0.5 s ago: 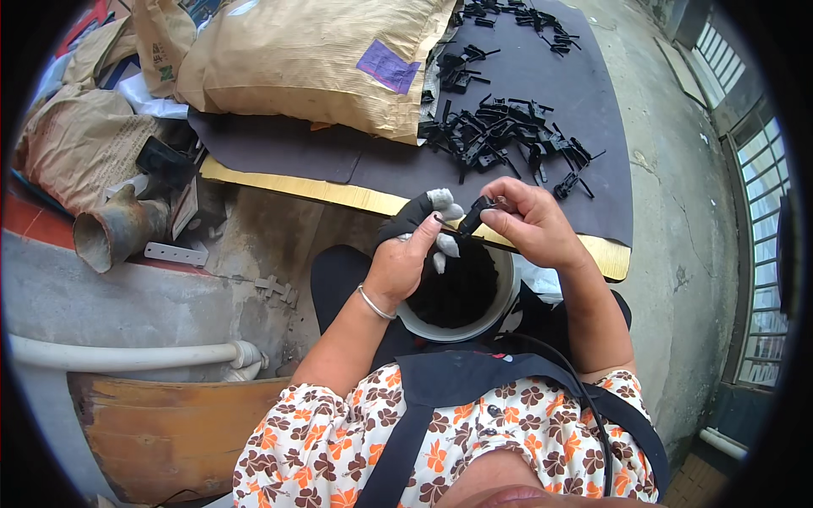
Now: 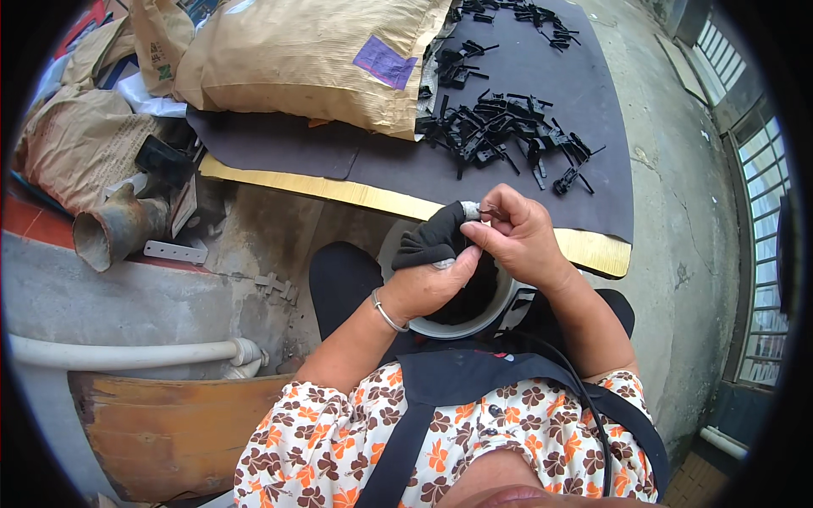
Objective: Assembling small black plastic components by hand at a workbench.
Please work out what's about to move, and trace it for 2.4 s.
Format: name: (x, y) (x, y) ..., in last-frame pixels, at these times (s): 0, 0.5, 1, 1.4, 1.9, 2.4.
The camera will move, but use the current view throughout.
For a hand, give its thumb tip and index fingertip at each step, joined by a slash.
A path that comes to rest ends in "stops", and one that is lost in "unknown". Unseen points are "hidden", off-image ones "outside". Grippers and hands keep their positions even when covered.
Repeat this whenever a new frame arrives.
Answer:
small black plastic component: (483, 216) (468, 217) (467, 238) (475, 224) (445, 229) hidden
left hand: (476, 241)/(481, 205) (463, 236)/(465, 205) (440, 228)/(449, 203) (463, 243)/(472, 223) (458, 244)/(460, 232) (453, 245)/(457, 235)
right hand: (471, 221)/(487, 220) (467, 222)/(479, 234) (477, 245)/(475, 237) (470, 234)/(476, 232) (451, 230)/(461, 241) (473, 142)/(479, 144)

